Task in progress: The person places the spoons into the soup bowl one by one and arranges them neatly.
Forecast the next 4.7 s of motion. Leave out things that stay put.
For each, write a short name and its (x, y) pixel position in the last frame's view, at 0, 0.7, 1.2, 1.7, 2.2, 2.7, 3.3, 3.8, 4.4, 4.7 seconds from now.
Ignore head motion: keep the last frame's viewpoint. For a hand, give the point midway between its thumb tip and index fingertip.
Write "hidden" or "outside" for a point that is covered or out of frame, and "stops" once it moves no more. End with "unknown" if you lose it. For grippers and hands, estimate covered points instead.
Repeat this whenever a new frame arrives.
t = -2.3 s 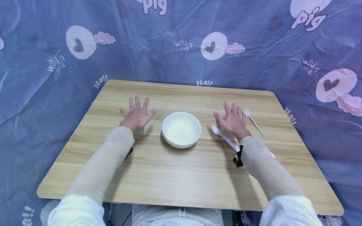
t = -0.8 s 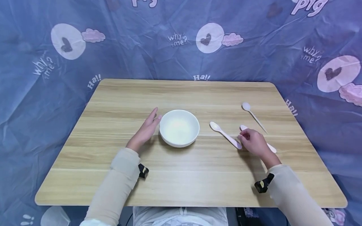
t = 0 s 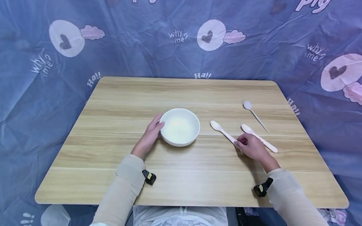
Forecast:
pale pink plastic spoon: (226, 134) (226, 134) (225, 133) (225, 133) (227, 133) (231, 129) (234, 124) (230, 121) (223, 120) (220, 120)
right hand: (241, 143) (238, 142) (239, 142) (239, 142) (240, 141) (245, 133) (247, 126) (243, 121) (237, 120) (234, 119)

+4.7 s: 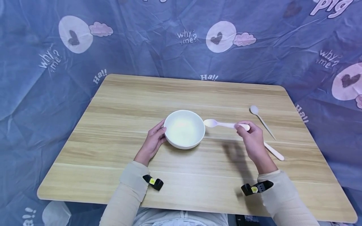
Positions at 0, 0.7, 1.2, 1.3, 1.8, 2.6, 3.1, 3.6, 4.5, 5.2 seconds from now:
pale pink plastic spoon: (227, 125) (225, 125) (217, 128) (215, 129) (206, 130) (196, 130) (194, 131) stops
right hand: (241, 125) (240, 125) (231, 128) (228, 129) (219, 130) (208, 129) (206, 128) (206, 128) (209, 129) (222, 129)

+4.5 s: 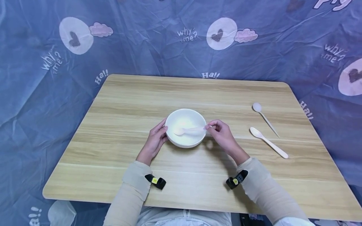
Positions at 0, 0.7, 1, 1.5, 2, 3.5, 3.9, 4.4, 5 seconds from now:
right hand: (210, 127) (224, 128) (232, 128) (243, 130) (255, 133) (277, 141) (283, 143) (288, 146) (287, 149)

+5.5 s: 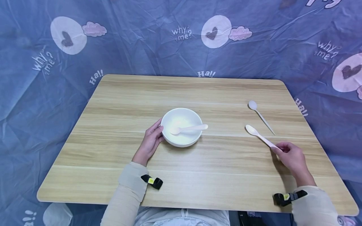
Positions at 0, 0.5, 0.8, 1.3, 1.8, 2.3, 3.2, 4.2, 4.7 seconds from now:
pale pink plastic spoon: (265, 140) (263, 140) (263, 140) (265, 141) (267, 139) (269, 137) (271, 133) (270, 133) (267, 132)
right hand: (280, 148) (278, 149) (279, 150) (279, 150) (281, 149) (283, 144) (288, 138) (288, 135) (287, 133)

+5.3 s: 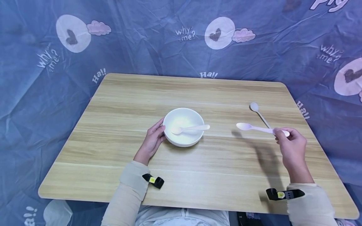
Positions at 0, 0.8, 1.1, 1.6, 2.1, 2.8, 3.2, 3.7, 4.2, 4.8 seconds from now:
pale pink plastic spoon: (263, 130) (248, 125) (240, 124) (233, 125) (220, 127) (209, 130) (204, 133) (199, 133) (196, 133) (192, 133)
right hand: (281, 130) (267, 124) (259, 124) (250, 124) (237, 126) (226, 128) (220, 131) (215, 132) (210, 131) (206, 131)

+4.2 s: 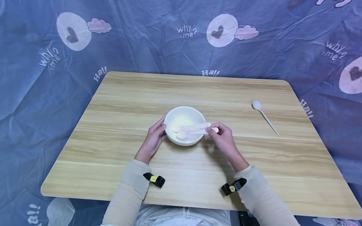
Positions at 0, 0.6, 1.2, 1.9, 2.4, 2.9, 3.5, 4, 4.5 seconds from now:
right hand: (212, 130) (208, 129) (208, 129) (216, 132) (235, 131) (253, 131) (272, 129) (280, 128) (282, 128)

